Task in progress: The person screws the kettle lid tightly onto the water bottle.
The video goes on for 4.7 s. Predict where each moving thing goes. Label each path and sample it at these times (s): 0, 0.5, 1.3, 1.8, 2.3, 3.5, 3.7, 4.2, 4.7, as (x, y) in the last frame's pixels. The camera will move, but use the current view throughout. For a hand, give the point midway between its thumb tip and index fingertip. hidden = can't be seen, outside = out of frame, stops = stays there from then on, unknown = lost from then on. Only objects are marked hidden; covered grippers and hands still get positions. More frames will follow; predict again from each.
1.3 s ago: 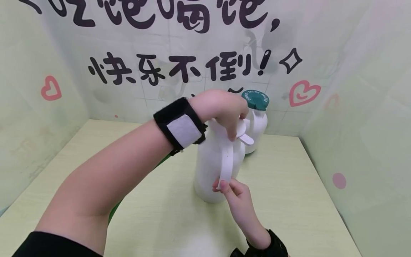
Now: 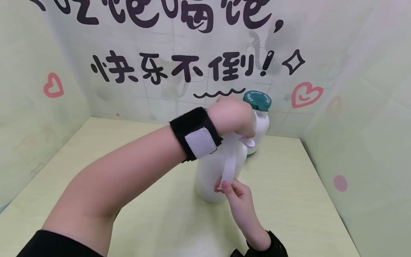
white jug lid with lever: (237, 135) (236, 135) (233, 132) (232, 130) (232, 130) (236, 125) (230, 124) stops
left hand: (238, 130) (237, 131) (236, 129) (234, 128) (232, 126) (236, 127) (236, 114) (194, 132) (200, 159)

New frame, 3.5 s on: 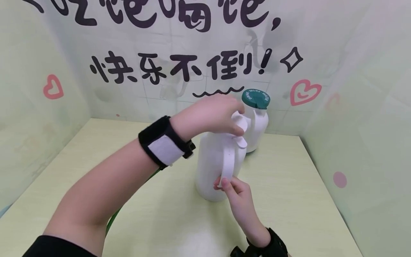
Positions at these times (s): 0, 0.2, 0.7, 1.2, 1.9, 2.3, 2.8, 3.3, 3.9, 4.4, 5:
tall white thermos jug: (219, 161) (220, 161) (219, 161) (220, 161) (218, 161) (215, 149) (213, 121) (212, 116) stops
white jug lid with lever: (234, 124) (229, 123) (229, 123) (229, 123) (227, 123) (224, 112) (221, 82) (217, 77) (216, 81) stops
left hand: (234, 125) (234, 112) (193, 131) (199, 157) (199, 157) (195, 145) (194, 116) (195, 110) stops
right hand: (213, 182) (213, 182) (213, 181) (213, 181) (212, 181) (207, 168) (204, 131) (202, 121) stops

